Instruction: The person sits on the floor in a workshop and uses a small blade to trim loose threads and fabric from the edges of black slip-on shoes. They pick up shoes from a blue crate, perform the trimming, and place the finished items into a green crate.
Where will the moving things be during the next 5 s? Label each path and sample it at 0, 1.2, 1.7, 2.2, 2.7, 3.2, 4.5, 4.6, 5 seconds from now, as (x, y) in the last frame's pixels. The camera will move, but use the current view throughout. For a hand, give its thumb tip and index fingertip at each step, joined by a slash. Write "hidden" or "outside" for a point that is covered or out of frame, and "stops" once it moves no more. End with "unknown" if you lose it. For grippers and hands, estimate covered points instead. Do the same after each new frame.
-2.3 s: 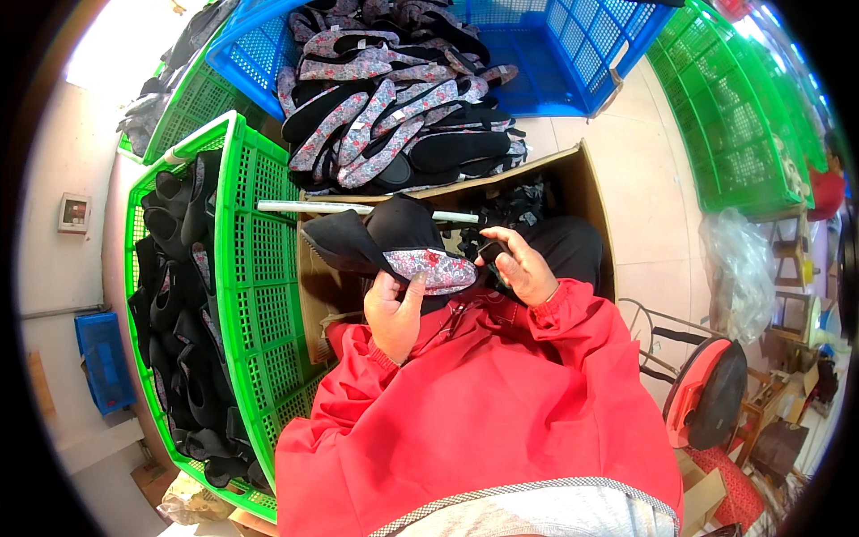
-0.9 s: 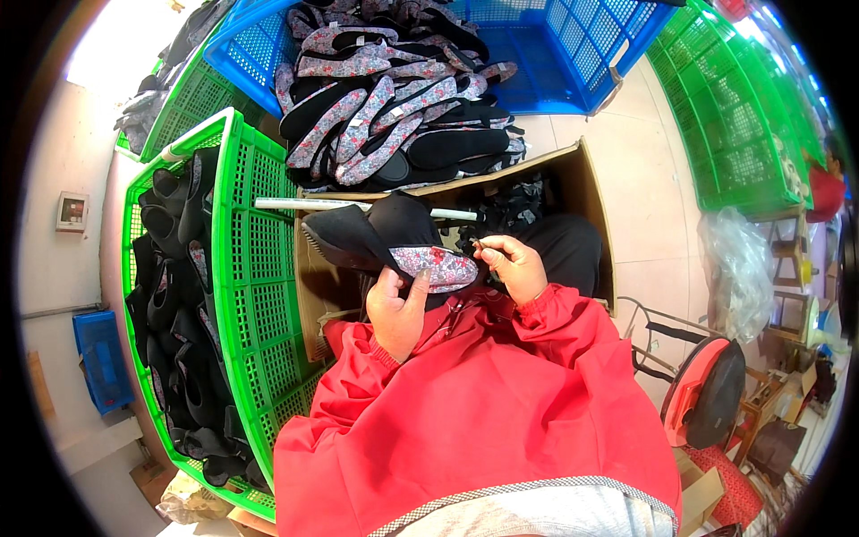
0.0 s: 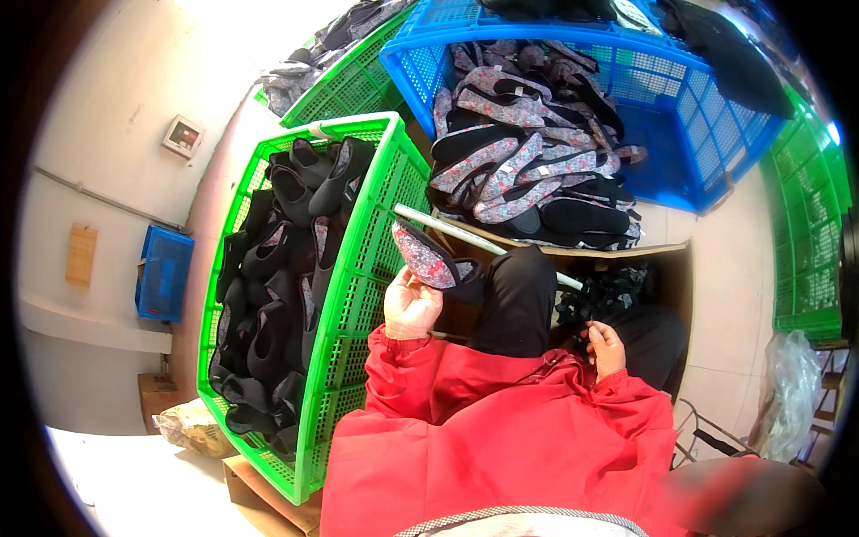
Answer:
black slip-on shoe with floral lining: (438, 263) (612, 312) (566, 339) (529, 342) (512, 329) (505, 320) (504, 307) stops
small dark trimming blade: (587, 334) (618, 279) (578, 304) hidden hidden hidden hidden hidden hidden
left hand: (410, 262)/(413, 254) (584, 289)/(604, 285) (542, 311)/(560, 315) (511, 321)/(510, 324) (494, 310)/(481, 321) (483, 306)/(477, 308) (491, 320)/(489, 309) (488, 321)/(485, 313) (487, 324)/(479, 323)
right hand: (593, 329)/(589, 324) (621, 318)/(628, 294) (575, 345)/(587, 320) (524, 367)/(528, 341) (511, 331)/(514, 316) (502, 303)/(505, 295) (514, 272)/(518, 270) (515, 276)/(519, 272) (516, 284)/(523, 280)

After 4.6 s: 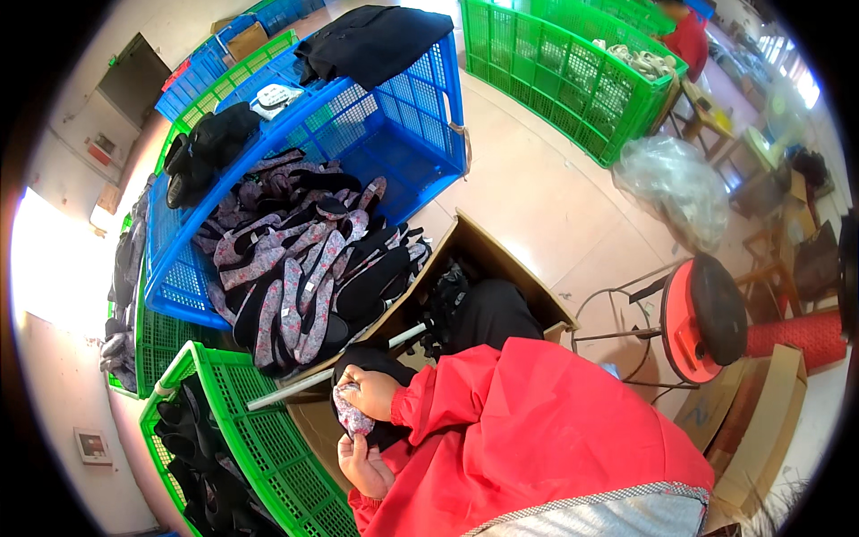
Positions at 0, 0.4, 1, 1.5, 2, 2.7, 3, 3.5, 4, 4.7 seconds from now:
small dark trimming blade: hidden hidden hidden hidden (371, 389) (374, 396) (367, 399) (356, 400) (364, 409) (410, 379)
left hand: (359, 435)/(354, 431) (361, 437)/(355, 442) (331, 437)/(328, 437) (362, 427)/(339, 415) (363, 424)/(342, 412) (370, 433)/(352, 414) (348, 417)/(332, 405) (317, 392)/(317, 395) (325, 398)/(318, 383) (305, 437)/(292, 414)
right hand: (343, 391)/(345, 384) (346, 397)/(350, 388) (358, 418)/(350, 394) (365, 427)/(352, 400) (371, 397)/(360, 388) (369, 405)/(370, 396) (365, 408)/(364, 400) (360, 407)/(358, 398) (364, 413)/(365, 405) (404, 402)/(401, 395)

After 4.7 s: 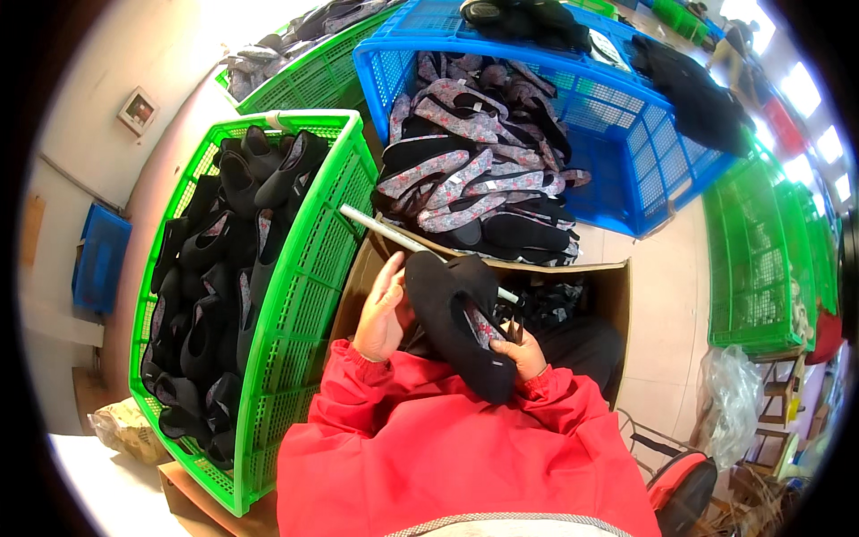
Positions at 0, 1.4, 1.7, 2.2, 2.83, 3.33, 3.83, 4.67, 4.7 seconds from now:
black slip-on shoe with floral lining: (459, 326) (470, 349) (475, 345) (458, 331) (478, 326) (487, 335) (475, 343) (452, 351) (452, 350)
small dark trimming blade: (515, 330) (535, 348) (535, 347) (524, 344) (545, 322) (557, 325) (549, 340) (524, 344) (524, 344)
left hand: (400, 286)/(398, 255) (406, 289)/(423, 302) (417, 286)/(437, 289) (429, 322)/(450, 294) (473, 370)/(481, 315) (479, 376)/(496, 338) (480, 371)/(484, 359) (510, 374)/(514, 360) (510, 376)/(514, 361)
right hand: (492, 341)/(493, 333) (516, 347)/(515, 345) (516, 346)/(512, 347) (507, 345)/(502, 340) (536, 318)/(518, 308) (547, 322)/(527, 312) (534, 331)/(523, 336) (518, 346)/(500, 346) (519, 346)/(499, 347)

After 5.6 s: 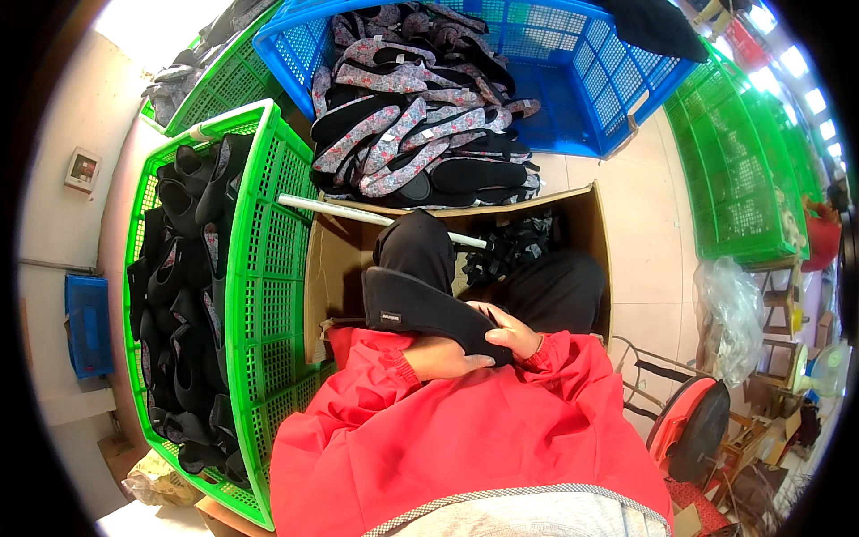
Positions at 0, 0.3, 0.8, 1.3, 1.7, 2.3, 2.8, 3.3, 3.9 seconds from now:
black slip-on shoe with floral lining: (434, 314) (452, 285) (394, 255) (415, 279) (411, 274) (426, 271) (443, 259) (445, 298) (146, 218)
small dark trimming blade: hidden hidden (518, 292) (507, 297) (501, 297) hidden hidden hidden (506, 302)
left hand: (485, 359)/(487, 332) (411, 266)/(441, 252) (444, 301)/(451, 279) (472, 309)/(478, 293) (463, 306)/(467, 286) (486, 337)/(472, 326) (498, 347)/(490, 343) (392, 294)/(390, 277) (152, 273)/(156, 261)
right hand: (489, 332)/(460, 308) (502, 336)/(476, 292) (505, 302)/(490, 279) (480, 309)/(478, 280) (488, 309)/(481, 286) (487, 295)/(464, 295) (505, 294)/(480, 295) (520, 302)/(498, 302) (503, 294)/(491, 296)

